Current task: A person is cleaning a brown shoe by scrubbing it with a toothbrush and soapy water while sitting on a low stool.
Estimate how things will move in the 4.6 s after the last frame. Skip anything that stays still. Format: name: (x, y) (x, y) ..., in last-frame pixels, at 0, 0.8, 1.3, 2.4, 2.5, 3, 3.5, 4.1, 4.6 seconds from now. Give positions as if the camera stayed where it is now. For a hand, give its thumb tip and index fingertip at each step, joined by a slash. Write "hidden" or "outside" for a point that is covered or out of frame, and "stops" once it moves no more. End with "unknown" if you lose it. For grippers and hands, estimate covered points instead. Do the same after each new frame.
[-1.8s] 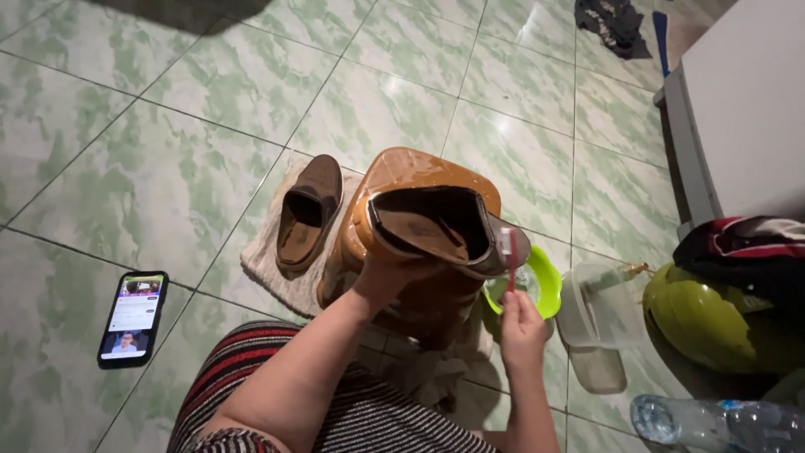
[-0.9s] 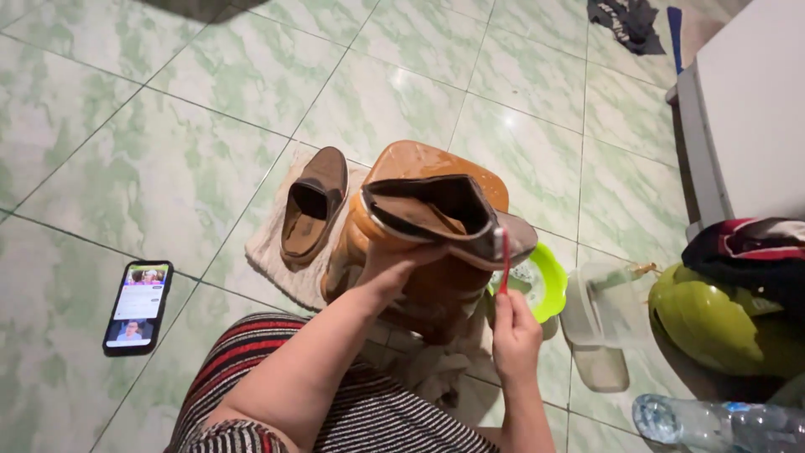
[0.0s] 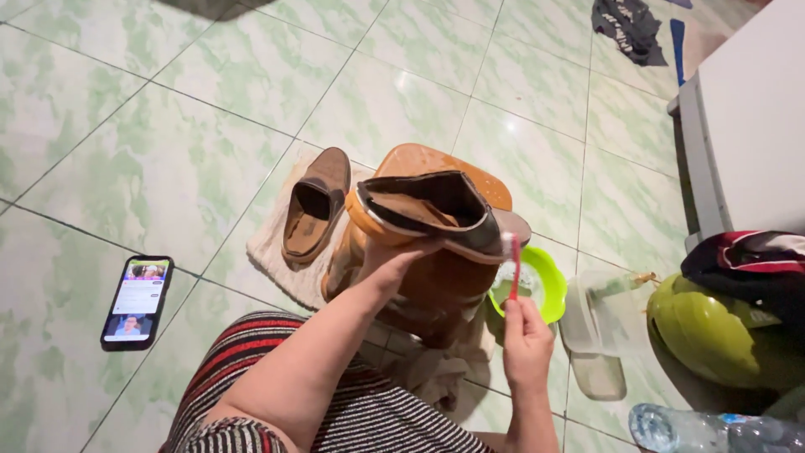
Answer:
red toothbrush: (514, 271) (494, 276) (523, 270) (513, 270) (517, 271) (520, 272) (523, 270) (518, 267) (529, 267)
left hand: (436, 251)/(419, 213) (441, 245)/(432, 221) (444, 249)/(429, 215) (444, 254)/(428, 216) (441, 256)/(430, 228) (444, 259)/(436, 228) (444, 256)/(432, 227) (438, 252)/(427, 224) (426, 238)/(434, 231)

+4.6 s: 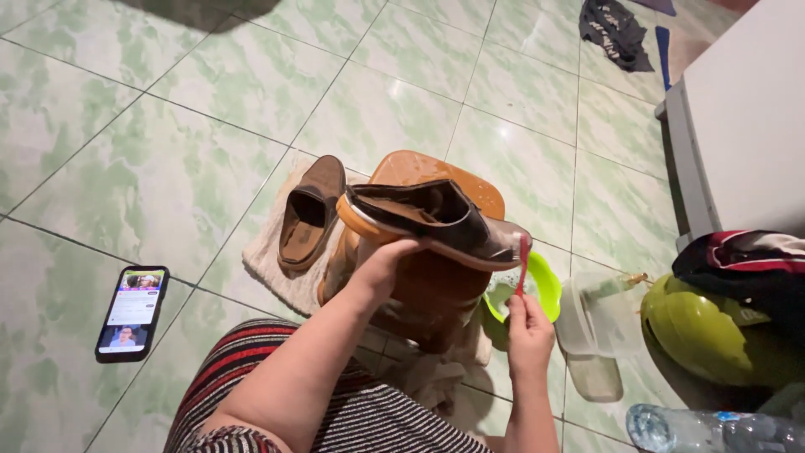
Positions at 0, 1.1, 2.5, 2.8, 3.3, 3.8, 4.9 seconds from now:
brown slip-on shoe with orange sole: (434, 226) (431, 217) (438, 259) (444, 261) (437, 244) (447, 218) (462, 236)
red toothbrush: (522, 268) (495, 270) (471, 281) (481, 271) (529, 267) (459, 263) (467, 270)
left hand: (420, 242)/(428, 234) (415, 234)/(424, 230) (433, 255)/(438, 206) (440, 263)/(439, 207) (416, 240)/(402, 185) (434, 269)/(428, 205) (412, 227)/(391, 194)
right hand: (511, 300)/(504, 303) (498, 296)/(492, 291) (488, 311)/(482, 302) (499, 307)/(491, 299) (527, 301)/(524, 299) (467, 300)/(466, 282) (484, 309)/(485, 290)

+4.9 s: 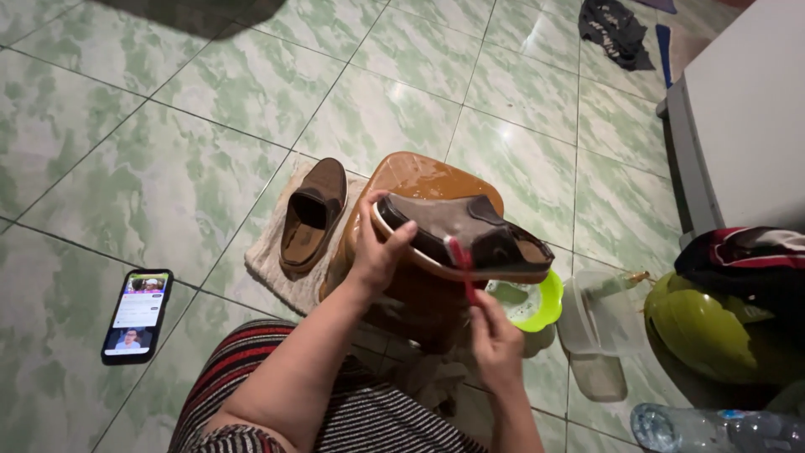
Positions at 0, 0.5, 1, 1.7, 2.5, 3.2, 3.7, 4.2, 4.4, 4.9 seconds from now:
brown slip-on shoe with orange sole: (460, 239) (443, 236) (429, 222) (432, 228) (435, 234) (465, 258) (472, 269) (466, 258) (457, 252) (461, 250)
red toothbrush: (467, 273) (491, 265) (451, 269) (531, 269) (491, 271) (467, 285) (523, 273) (443, 287) (497, 271) (501, 270)
left hand: (411, 230)/(390, 198) (374, 206)/(364, 196) (356, 197)/(345, 193) (374, 211)/(358, 188) (371, 213)/(376, 194) (418, 273)/(417, 232) (427, 296)/(429, 249) (414, 258)/(415, 224) (393, 234)/(397, 210) (408, 220)/(400, 206)
right hand: (484, 312)/(484, 293) (497, 303)/(498, 288) (465, 305)/(463, 292) (519, 297)/(508, 297) (493, 312)/(490, 302) (485, 328)/(482, 316) (516, 318)/(516, 313) (461, 327)/(459, 320) (486, 317)/(487, 315) (500, 304)/(495, 305)

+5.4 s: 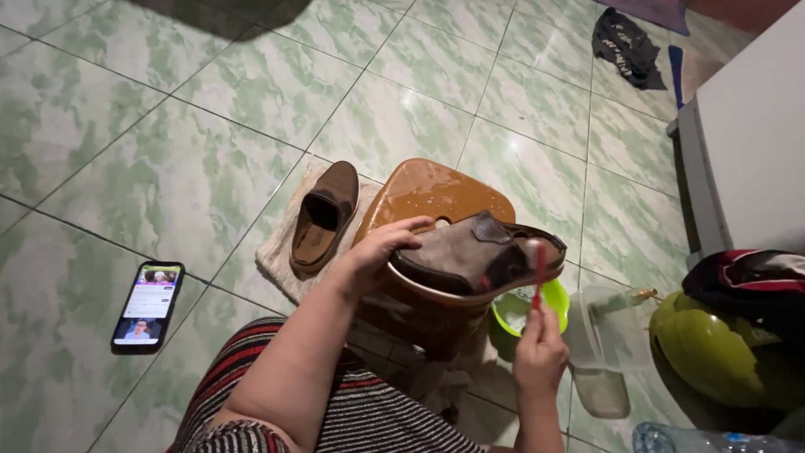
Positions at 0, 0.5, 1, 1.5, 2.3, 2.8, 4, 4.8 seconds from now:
brown slip-on shoe with orange sole: (474, 259) (480, 255) (493, 245) (482, 243) (483, 244) (474, 227) (426, 221) (431, 214)
red toothbrush: (538, 278) (532, 279) (452, 302) (484, 289) (542, 275) (495, 276) stops
left hand: (421, 246)/(435, 221) (421, 243)/(441, 228) (434, 238)/(448, 230) (420, 235)/(442, 224) (430, 237)/(439, 211) (441, 247)/(415, 192) (387, 209)/(374, 187) (416, 218)/(414, 224)
right hand: (528, 315)/(525, 307) (520, 314)/(515, 310) (471, 325)/(473, 328) (498, 321)/(499, 309) (534, 307)/(522, 318) (496, 310)/(489, 315) (491, 307)/(479, 311) (492, 305)/(485, 313)

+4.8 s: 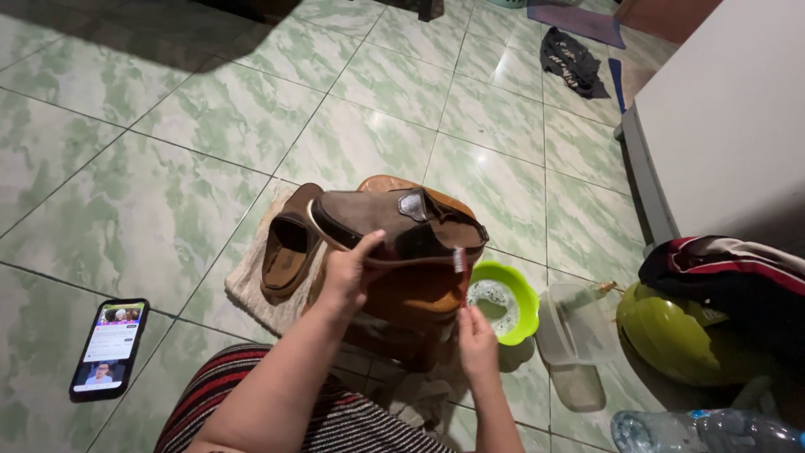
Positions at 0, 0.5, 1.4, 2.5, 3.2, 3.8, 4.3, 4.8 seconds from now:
brown slip-on shoe with orange sole: (396, 228) (383, 229) (409, 242) (415, 284) (417, 251) (389, 239) (407, 234) (405, 246)
red toothbrush: (463, 279) (464, 294) (454, 282) (493, 284) (473, 275) (480, 269) (469, 266) (463, 267)
left hand: (382, 232)/(381, 238) (345, 212)/(351, 218) (374, 242)/(397, 244) (382, 235)/(411, 259) (393, 297)/(362, 193) (325, 232)/(303, 215) (343, 222)/(340, 221) (358, 249)/(353, 239)
right hand: (464, 311)/(458, 319) (475, 315)/(469, 310) (466, 318)/(460, 307) (504, 317)/(502, 308) (475, 312)/(479, 290) (478, 305)/(473, 291) (472, 303)/(466, 296) (474, 303)/(468, 300)

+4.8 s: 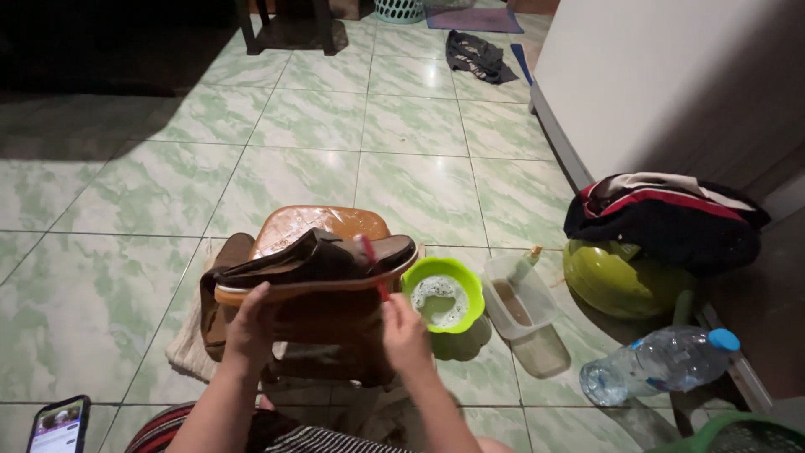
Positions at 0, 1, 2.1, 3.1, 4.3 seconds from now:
brown slip-on shoe with orange sole: (317, 267) (303, 264) (306, 260) (304, 277) (291, 286)
red toothbrush: (375, 271) (361, 285) (401, 268) (400, 292) (427, 270)
left hand: (268, 282)/(264, 275) (248, 281)/(247, 275) (260, 282)/(255, 277) (260, 310)/(220, 256) (272, 341)/(225, 267)
right hand: (391, 301)/(389, 299) (379, 317)/(379, 317) (409, 304)/(406, 308) (425, 311)/(424, 305) (438, 305)/(438, 295)

